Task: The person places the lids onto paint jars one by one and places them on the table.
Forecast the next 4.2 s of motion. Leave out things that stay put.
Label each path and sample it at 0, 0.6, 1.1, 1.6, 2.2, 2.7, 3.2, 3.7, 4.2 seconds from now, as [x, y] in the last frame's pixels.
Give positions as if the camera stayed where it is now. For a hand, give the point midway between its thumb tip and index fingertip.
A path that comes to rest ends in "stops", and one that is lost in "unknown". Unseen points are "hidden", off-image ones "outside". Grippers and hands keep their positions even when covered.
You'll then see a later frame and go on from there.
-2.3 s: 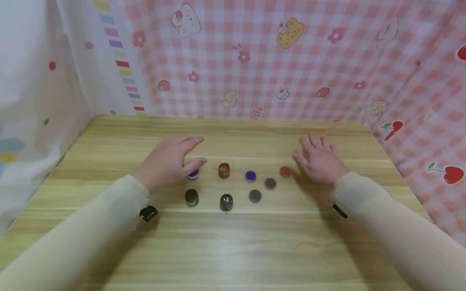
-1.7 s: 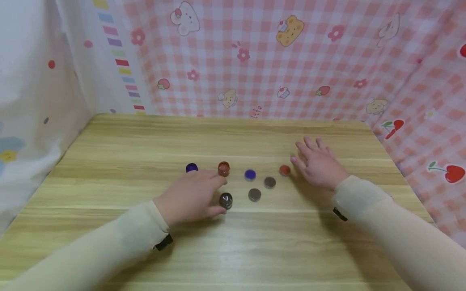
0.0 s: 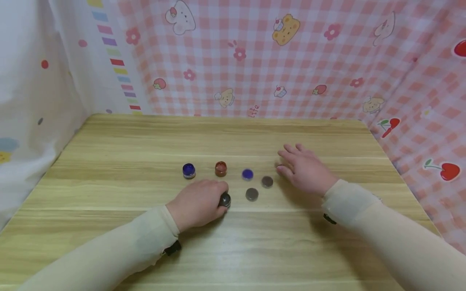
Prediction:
dark brown jar lid: [267, 181] [267, 181] [267, 182] [267, 181] [252, 184] [241, 190] [238, 192] stops
left hand: [224, 202] [225, 200] [226, 200] [227, 200] [229, 198] [231, 199] stops
right hand: [275, 160] [266, 178] [264, 184] [263, 184] [248, 187] [239, 193] [237, 194] stops

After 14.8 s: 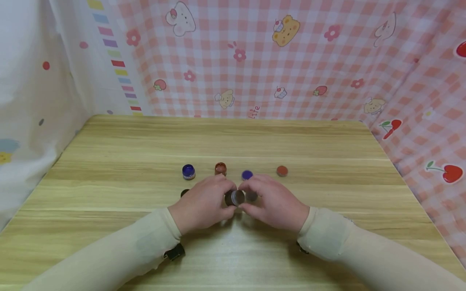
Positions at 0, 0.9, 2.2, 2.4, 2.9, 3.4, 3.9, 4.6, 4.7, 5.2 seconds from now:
dark brown jar lid: [238, 197] [238, 196] [236, 195] [234, 195] [231, 195] [230, 195] stops
left hand: [234, 200] [235, 199] [234, 199] [232, 199] [230, 199] [229, 198] [227, 200] [231, 197] [233, 193] [224, 169]
right hand: [238, 198] [238, 198] [238, 195] [246, 185] [261, 170] [269, 166] [272, 165] [273, 164] stops

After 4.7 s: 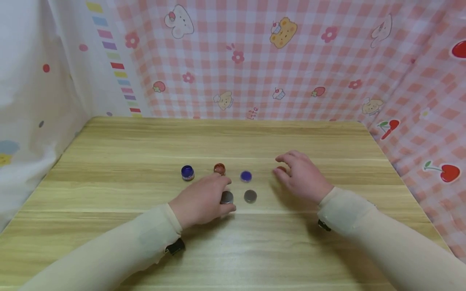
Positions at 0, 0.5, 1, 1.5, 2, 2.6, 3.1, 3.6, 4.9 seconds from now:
left hand: [232, 193] [223, 169] [217, 163] [217, 165] [220, 166] [222, 169] stops
right hand: [272, 164] [274, 163] [276, 163] [278, 162] [279, 161] [278, 165] [276, 169] [277, 173] [275, 169]

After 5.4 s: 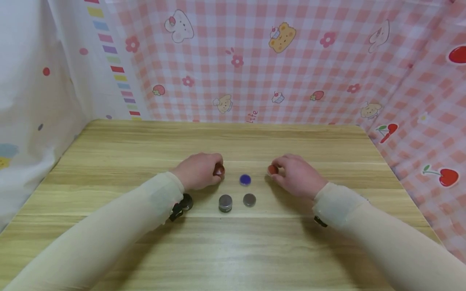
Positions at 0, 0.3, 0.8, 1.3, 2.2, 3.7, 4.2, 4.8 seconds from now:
red paint jar: [219, 171] [220, 171] [225, 171] [230, 172] [234, 174] stops
red jar lid: [273, 170] [269, 169] [262, 168] [254, 169] [247, 173] stops
left hand: [221, 174] [222, 174] [225, 174] [230, 175] [236, 178] stops
right hand: [268, 171] [264, 172] [257, 171] [249, 172] [243, 175] [242, 176] [241, 177] [242, 173]

